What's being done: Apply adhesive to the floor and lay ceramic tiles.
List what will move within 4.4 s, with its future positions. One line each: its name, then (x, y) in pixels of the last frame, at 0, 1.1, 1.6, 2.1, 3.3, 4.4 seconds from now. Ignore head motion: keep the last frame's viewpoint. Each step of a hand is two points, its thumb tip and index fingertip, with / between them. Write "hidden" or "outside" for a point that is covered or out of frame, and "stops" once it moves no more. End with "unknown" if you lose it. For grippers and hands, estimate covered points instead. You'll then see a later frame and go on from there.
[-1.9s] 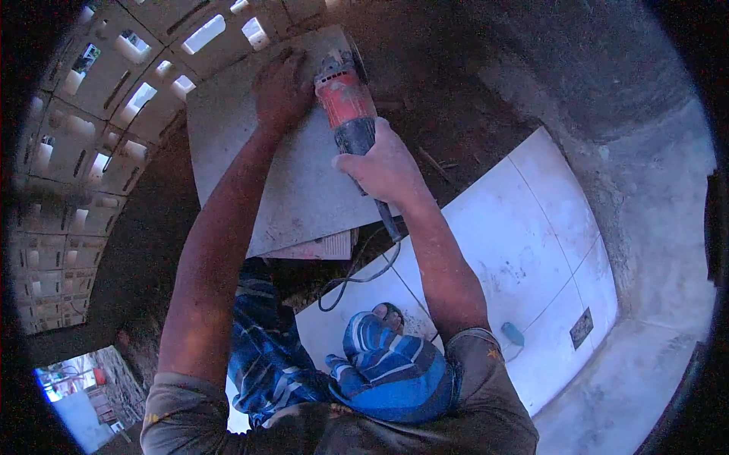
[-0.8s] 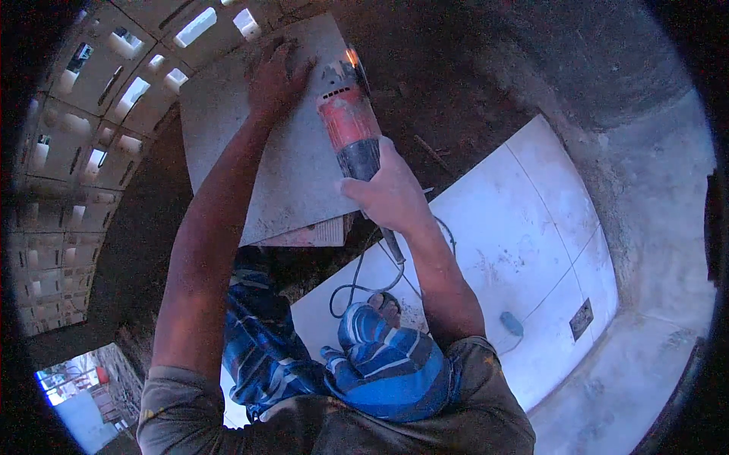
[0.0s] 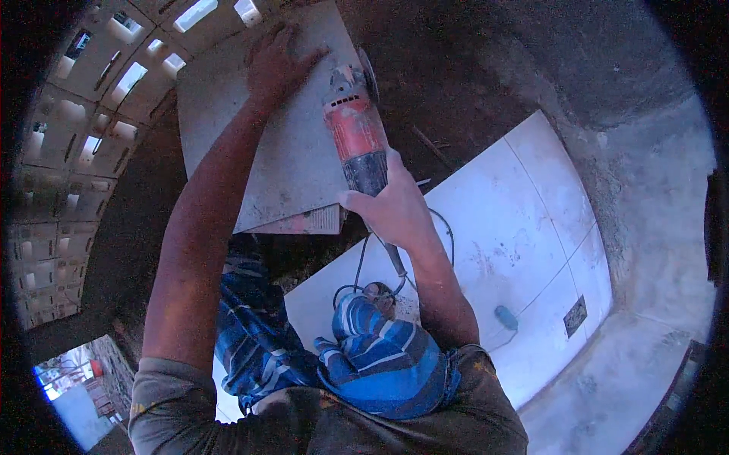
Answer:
red angle grinder: (357, 130) (361, 157) (365, 169) (365, 176) (372, 194) (374, 205)
right hand: (350, 198)/(378, 161) (357, 228)/(384, 177) (362, 237)/(388, 188) (363, 246)/(393, 196) (369, 263)/(394, 212) (372, 271)/(403, 221)

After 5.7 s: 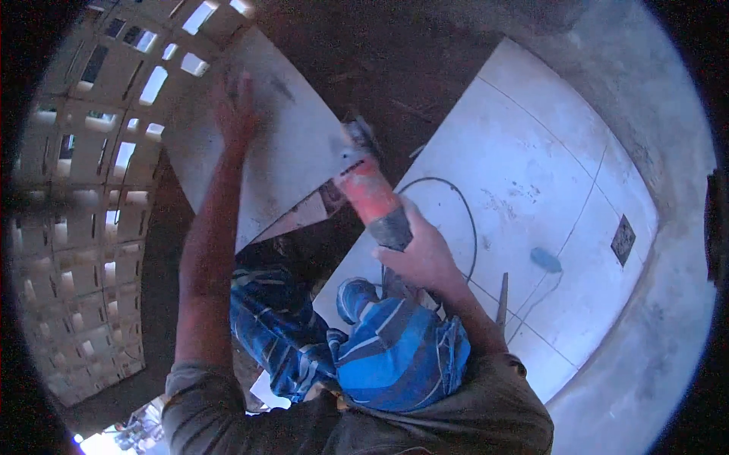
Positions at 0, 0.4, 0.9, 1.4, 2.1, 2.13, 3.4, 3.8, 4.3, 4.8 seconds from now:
red angle grinder: (368, 190) (441, 162) (439, 164) (368, 159) (337, 153) (337, 154) (352, 191) (364, 203) (463, 163) (551, 151)
left hand: (260, 87)/(234, 74) (443, 195)/(408, 153) (444, 197)/(406, 154) (384, 187)/(335, 156) (345, 176)/(307, 154) (345, 177)/(308, 155) (369, 219)/(329, 191) (381, 234)/(338, 204) (447, 206)/(433, 176) (172, 211)/(161, 206)
right hand: (382, 250)/(398, 200) (428, 215)/(446, 180) (421, 217)/(440, 183) (372, 215)/(393, 158) (345, 211)/(364, 161) (345, 212)/(364, 162) (371, 246)/(387, 197) (377, 259)/(395, 207) (455, 215)/(480, 182) (537, 184)/(564, 163)

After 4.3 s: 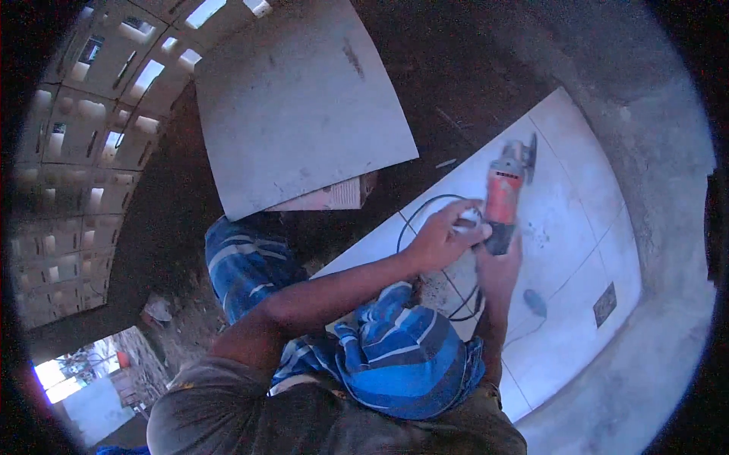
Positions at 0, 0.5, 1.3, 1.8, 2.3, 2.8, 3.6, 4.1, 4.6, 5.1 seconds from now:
red angle grinder: (503, 196) (576, 209) (573, 212) (561, 222) (561, 222) hidden hidden hidden hidden hidden
large square ceramic tile: (298, 110) (298, 110) (298, 110) (298, 97) hidden hidden (90, 366) (90, 369) (99, 380) (138, 405)
left hand: (490, 233)/(482, 200) (193, 146)/(182, 136) (209, 79)/(195, 68) (293, 11)/(288, 12) unknown
right hand: (486, 243)/(516, 219) (556, 235)/(586, 225) (556, 236)/(579, 236) (436, 184)/(421, 188) unknown

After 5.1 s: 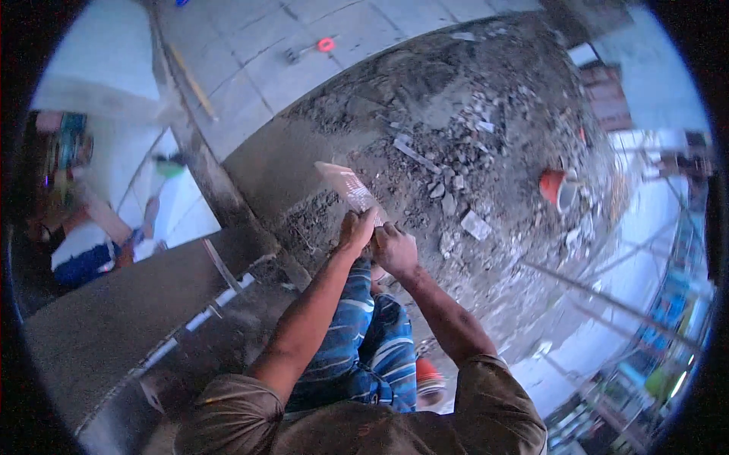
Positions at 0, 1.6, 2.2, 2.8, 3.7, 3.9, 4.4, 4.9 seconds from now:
large square ceramic tile: (355, 196) (369, 301) (372, 299) (378, 309) (359, 298) (377, 310) (378, 308) (366, 303)
rectangular plastering float: hidden (412, 113) (285, 132) (295, 145) (271, 148) (273, 156) (278, 165) (306, 150)
left hand: (376, 208)/(365, 217) (364, 334)/(365, 332) (372, 296)/(365, 302) (371, 209)/(362, 210) (311, 197)/(308, 206) (364, 206)/(358, 208) (361, 206)/(355, 210) (368, 247)/(361, 253)
right hand: (373, 241)/(378, 236) (417, 131)/(419, 125) (298, 138)/(299, 123) (283, 151)/(283, 143) (261, 161)/(263, 155) (258, 161)/(266, 155) (266, 173)/(266, 164) (299, 148)/(302, 136)

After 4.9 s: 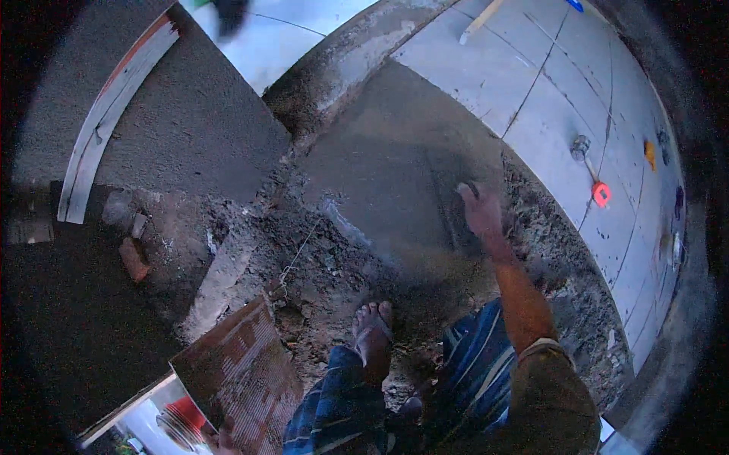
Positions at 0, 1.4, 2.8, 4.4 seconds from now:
rectangular plastering float: (454, 199) (468, 177) (405, 224) (465, 193)
left hand: (323, 364)/(308, 352) (218, 422)/(203, 409) (209, 427)/(193, 416) (226, 427)/(214, 415)
right hand: (459, 187)/(474, 184) (469, 175)/(468, 177) (388, 201)/(392, 193) (455, 165)/(460, 166)

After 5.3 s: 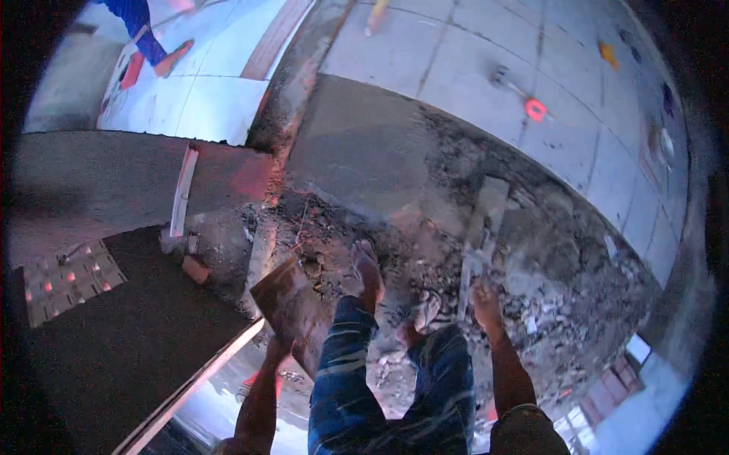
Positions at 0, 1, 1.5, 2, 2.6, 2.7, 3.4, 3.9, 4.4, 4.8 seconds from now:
large square ceramic tile: (294, 309) (326, 323) (347, 346) (369, 367) (315, 364) (312, 360) (299, 338) (301, 328) (291, 324) (291, 330)
red adhesive bucket with yellow handle: hidden (500, 406) (500, 406) (523, 420) (431, 365) (409, 332) (328, 287) stops
small hand trowel: hidden (513, 417) (513, 417) (497, 399) (451, 343) (425, 308) (322, 270) (351, 247) (349, 258) (353, 267)
left hand: (296, 339)/(291, 336) (309, 352)/(314, 335) (321, 368)/(322, 354) (320, 389)/(312, 382) (311, 386)/(307, 385) (310, 379)/(308, 380) (298, 357)/(296, 362) (302, 348)/(299, 353) (299, 344)/(296, 351) (289, 343)/(286, 350)
right hand: (472, 291)/(475, 283) outside (489, 446)/(495, 448) (503, 422)/(505, 420) (435, 399)/(431, 388) (413, 372)/(408, 364) (322, 270)/(317, 261) (376, 261)/(375, 254) (371, 265)/(372, 259) (368, 260)/(368, 253)

